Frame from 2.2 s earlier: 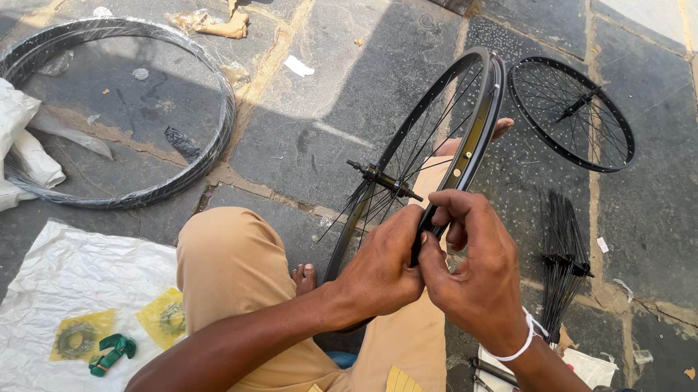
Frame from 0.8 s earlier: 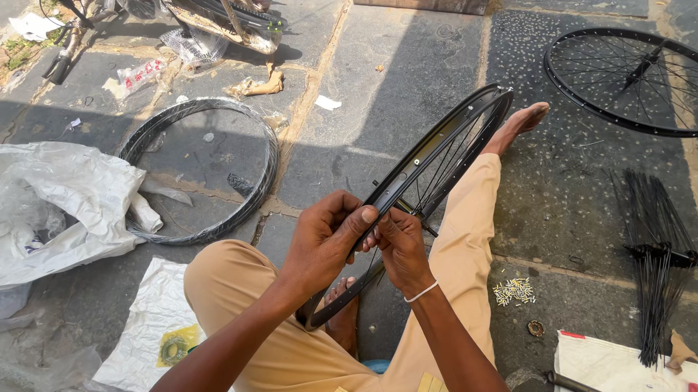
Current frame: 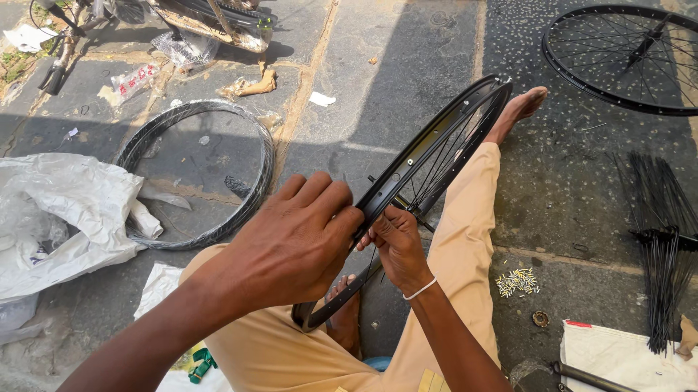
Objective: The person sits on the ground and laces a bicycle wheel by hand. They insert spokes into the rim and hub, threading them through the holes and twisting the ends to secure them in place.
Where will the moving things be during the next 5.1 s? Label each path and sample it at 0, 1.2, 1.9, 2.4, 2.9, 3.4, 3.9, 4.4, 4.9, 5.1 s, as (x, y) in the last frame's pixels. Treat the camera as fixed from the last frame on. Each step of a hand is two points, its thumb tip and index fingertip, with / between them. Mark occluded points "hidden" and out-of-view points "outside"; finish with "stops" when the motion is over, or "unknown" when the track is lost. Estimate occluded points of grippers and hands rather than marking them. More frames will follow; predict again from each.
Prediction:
black partly laced bicycle wheel: (404, 203) (403, 193) (422, 189) (428, 186) (424, 187) (424, 181) (421, 180) (418, 183) (423, 187) (426, 189)
left hand: (340, 242)/(344, 227) (335, 240)/(342, 224) (348, 216)/(351, 203) (342, 217)/(348, 202) (333, 218)/(348, 201) (349, 199)/(349, 179) (361, 198)/(355, 187) (359, 203)/(365, 180) (359, 199)/(371, 167) (353, 207)/(364, 172)
right hand: (380, 215)/(371, 228) (376, 213)/(366, 225) (367, 204)/(359, 226) (363, 202)/(359, 227) (360, 203)/(358, 229) (368, 200)/(360, 225) (375, 201)/(360, 222) (374, 204)/(358, 223) (376, 204)/(364, 228) (378, 203)/(364, 225)

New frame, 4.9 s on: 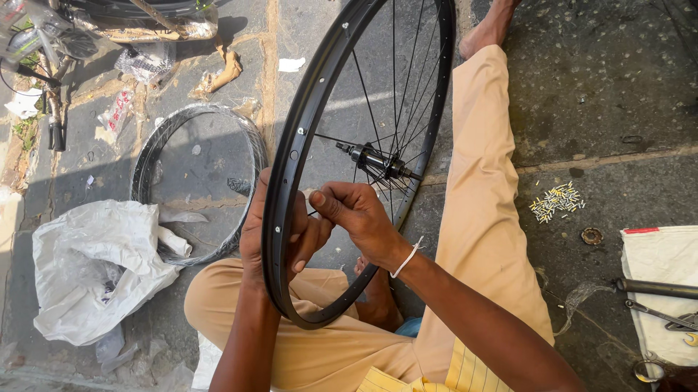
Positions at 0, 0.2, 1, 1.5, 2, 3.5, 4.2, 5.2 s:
black partly laced bicycle wheel: (366, 159) (371, 160) (353, 152) (344, 161) (312, 151) (268, 154) (250, 187) (266, 193)
left hand: (280, 211)/(289, 165) (278, 221)/(285, 172) (361, 208)/(364, 193) (288, 26)/(331, 40) (235, 265)/(300, 207) (297, 239)/(267, 225) (305, 249)/(283, 225) (246, 241)/(277, 239)
right hand: (322, 195)/(325, 220) (322, 195)/(322, 219) (237, 92)/(281, 89) (249, 113)/(297, 107) (241, 11)/(302, 22) (529, 170)/(536, 168) (389, 155)/(379, 143) (300, 191)/(294, 187)

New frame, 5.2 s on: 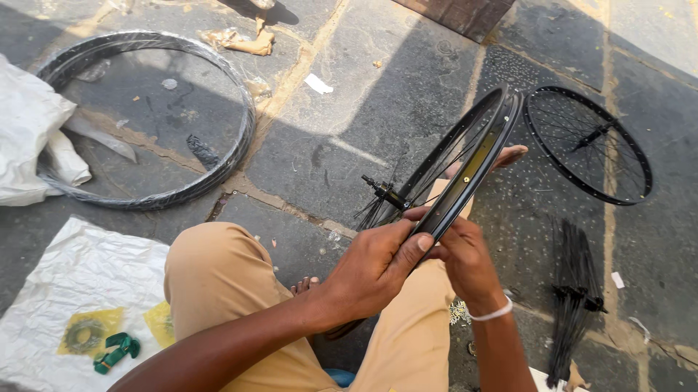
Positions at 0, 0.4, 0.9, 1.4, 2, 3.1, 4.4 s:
black partly laced bicycle wheel: (420, 207) (412, 218) (407, 219) (413, 217) (437, 206) (418, 212) (414, 215)
left hand: (429, 237)/(423, 247) (398, 246)/(397, 220) (376, 246)/(386, 203) (377, 240)/(389, 199) (411, 227)/(417, 195) (443, 213)/(438, 193) (441, 214)/(435, 196)
right hand: (428, 220)/(415, 213) (393, 232)/(382, 229) (392, 233)/(379, 232) (398, 229)/(382, 233) (435, 230)/(430, 225) (357, 224)/(362, 214) (368, 223)/(370, 231)

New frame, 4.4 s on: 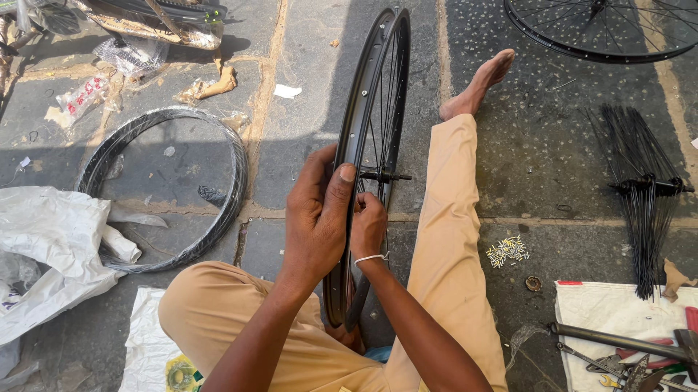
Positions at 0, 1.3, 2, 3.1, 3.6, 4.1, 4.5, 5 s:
black partly laced bicycle wheel: (369, 174) (359, 141) (368, 151) (352, 161) (342, 135) (345, 149) (336, 163) (319, 171)
left hand: (348, 169)/(349, 152) (368, 215)/(348, 173) (367, 223)/(352, 203) (364, 248)/(349, 198) (339, 218)/(312, 194) (354, 228)/(338, 208) (375, 223)/(350, 217) (372, 211)/(353, 201)
right hand: (348, 198)/(355, 204) (366, 195)/(355, 191) (383, 171)/(385, 165) (345, 192)/(349, 174) (482, 211)/(490, 204) (509, 251)/(514, 253) (494, 213)/(491, 217) (346, 210)/(332, 170)

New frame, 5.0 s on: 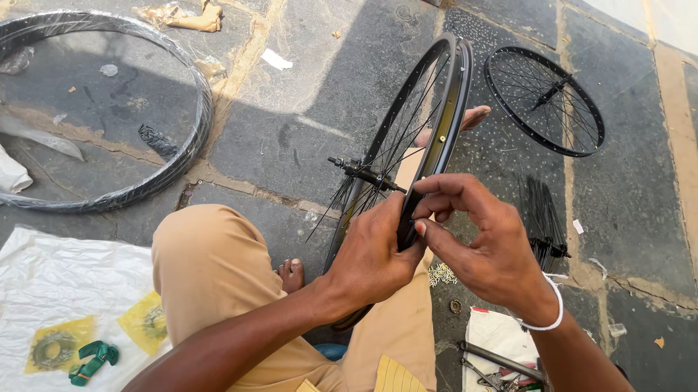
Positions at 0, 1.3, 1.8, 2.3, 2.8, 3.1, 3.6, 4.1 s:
black partly laced bicycle wheel: (393, 181) (405, 200) (410, 205) (402, 204) (397, 203) (391, 202) (405, 189) (420, 167)
left hand: (424, 230)/(407, 216) (337, 268)/(343, 252) (347, 258)/(347, 244) (346, 236)/(355, 219) (369, 225)/(380, 214) (357, 229)/(367, 192) (359, 260)/(375, 225) (407, 220)/(385, 173)
right hand: (419, 224)/(420, 185) (365, 228)/(355, 243) (365, 228)/(356, 245) (362, 227)/(350, 240) (375, 231)/(359, 236) (372, 227)/(356, 233) (401, 192)/(384, 200) (491, 275)/(487, 277)

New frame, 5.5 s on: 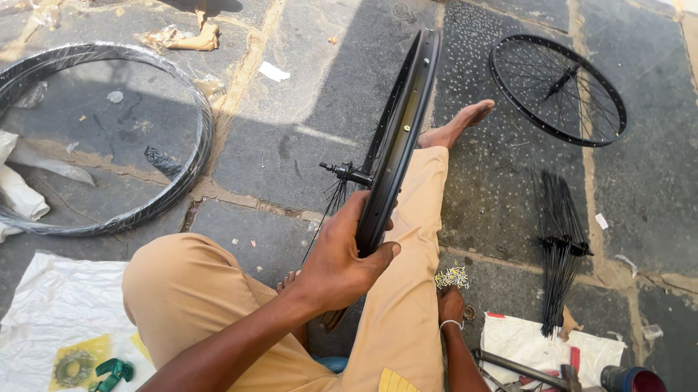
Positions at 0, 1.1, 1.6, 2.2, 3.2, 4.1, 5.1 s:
black partly laced bicycle wheel: (376, 180) (385, 191) (392, 188) (401, 188) (370, 207) (372, 216) (386, 205)
left hand: (394, 249)/(383, 213) (415, 261)/(409, 230) (400, 252)/(406, 226) (410, 267)/(403, 231) (316, 240)/(323, 208) (330, 236)/(336, 217) (314, 232)/(322, 184)
right hand: (433, 286)/(441, 289) (408, 236)/(407, 199) (397, 244)/(395, 210) (400, 237)/(402, 196) (342, 225)/(328, 244) (343, 228)/(325, 235) (350, 225)/(338, 248)

